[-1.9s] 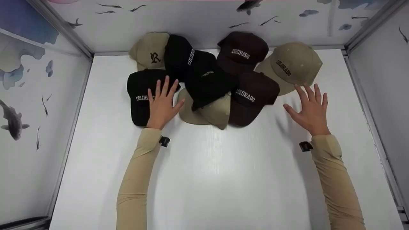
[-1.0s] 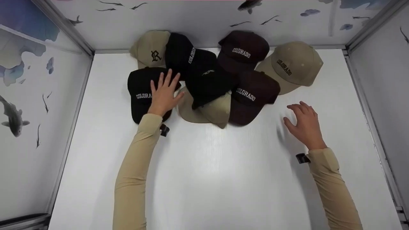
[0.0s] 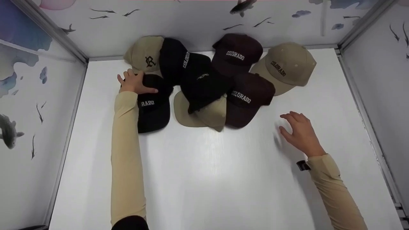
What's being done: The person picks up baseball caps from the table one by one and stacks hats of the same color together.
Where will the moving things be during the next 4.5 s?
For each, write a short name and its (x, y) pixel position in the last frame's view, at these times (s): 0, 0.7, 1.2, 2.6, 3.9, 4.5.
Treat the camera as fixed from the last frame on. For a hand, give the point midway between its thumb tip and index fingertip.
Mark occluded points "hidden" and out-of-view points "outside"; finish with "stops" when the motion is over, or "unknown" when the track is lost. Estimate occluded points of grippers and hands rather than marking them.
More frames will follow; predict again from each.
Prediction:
black COLORADO cap: (151, 102) (144, 102) (137, 105) (157, 143) (159, 145) (162, 145)
left hand: (154, 82) (148, 82) (142, 88) (168, 125) (152, 122) (141, 146)
right hand: (284, 123) (283, 117) (269, 117) (236, 128) (230, 124) (225, 107)

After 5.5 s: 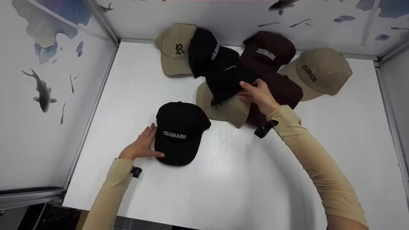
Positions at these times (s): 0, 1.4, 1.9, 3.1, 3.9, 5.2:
black cap with R logo: (229, 80) (233, 66) (217, 73) (187, 127) (186, 134) (190, 134)
left hand: (164, 141) (167, 140) (169, 141) (161, 135) (170, 138) (179, 144)
right hand: (247, 85) (241, 49) (228, 55) (189, 119) (185, 111) (192, 111)

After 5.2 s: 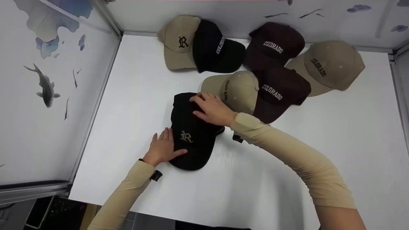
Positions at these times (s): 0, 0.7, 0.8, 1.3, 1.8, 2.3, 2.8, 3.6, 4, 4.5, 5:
black cap with R logo: (193, 131) (205, 123) stops
beige COLORADO cap: (233, 91) (233, 91) (233, 93) (233, 94) (237, 87) (248, 80) (257, 113) (256, 131) stops
maroon COLORADO cap: (280, 91) (280, 91) (280, 91) (280, 91) (280, 91) (280, 91) (280, 91) (280, 91) (280, 91) (280, 91) (292, 87)
left hand: (182, 140) (182, 140) (182, 141) (182, 141) (182, 141) (182, 138) (183, 134) (183, 133) (188, 142) (205, 148) (239, 156)
right hand: (196, 107) (250, 85) (254, 85) (254, 91) (249, 75) (263, 74) (271, 101) (263, 107) (262, 103) (283, 94) (302, 80)

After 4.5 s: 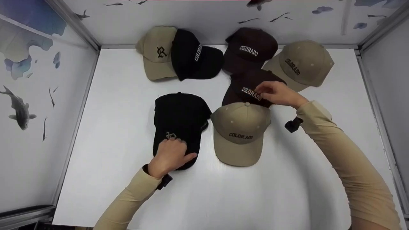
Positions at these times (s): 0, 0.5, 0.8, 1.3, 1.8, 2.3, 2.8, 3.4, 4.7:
beige COLORADO cap: (240, 133) (240, 133) (240, 133) (240, 133) (240, 133) (240, 133) (239, 130) (236, 123) (235, 120)
maroon COLORADO cap: (253, 90) (255, 89) (255, 89) (262, 86) (271, 85) (286, 86) (301, 101) (308, 123) (299, 127)
left hand: (191, 155) (226, 160) (234, 166) (232, 165) (231, 164) (230, 164) (230, 161) (229, 154) (233, 153)
right hand: (261, 94) (278, 80) (277, 77) (275, 69) (281, 68) (296, 71) (318, 86) (319, 100) (313, 94)

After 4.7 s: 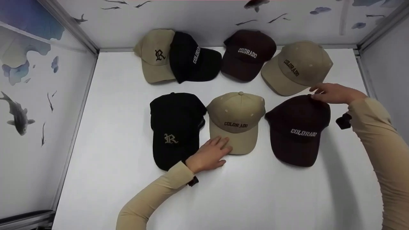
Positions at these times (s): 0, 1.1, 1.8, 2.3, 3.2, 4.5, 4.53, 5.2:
beige COLORADO cap: (298, 67) (298, 67) (298, 67) (297, 66) (289, 68) (243, 104) (242, 107) (235, 138)
left hand: (232, 155) (288, 162) (276, 163) (248, 153) (220, 145) (180, 102) (179, 101) (161, 90)
right hand: (312, 95) (326, 82) (331, 71) (326, 62) (306, 50) (273, 83) (271, 85) (251, 118)

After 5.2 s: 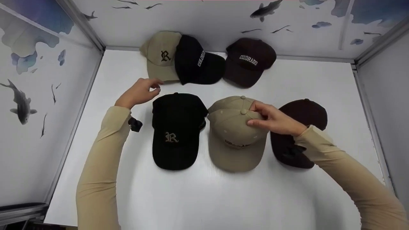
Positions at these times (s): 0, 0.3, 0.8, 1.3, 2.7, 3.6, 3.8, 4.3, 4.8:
black COLORADO cap: (197, 61) (197, 61) (197, 61) (197, 61) (200, 61) (203, 66) (199, 68) (191, 65) (181, 67)
left hand: (165, 89) (164, 90) (166, 87) (173, 75) (186, 62) (192, 50) (190, 51) (194, 48) (176, 49)
right hand: (252, 121) (251, 117) (249, 110) (250, 106) (273, 120) (271, 125) (270, 126) (267, 126) (262, 126)

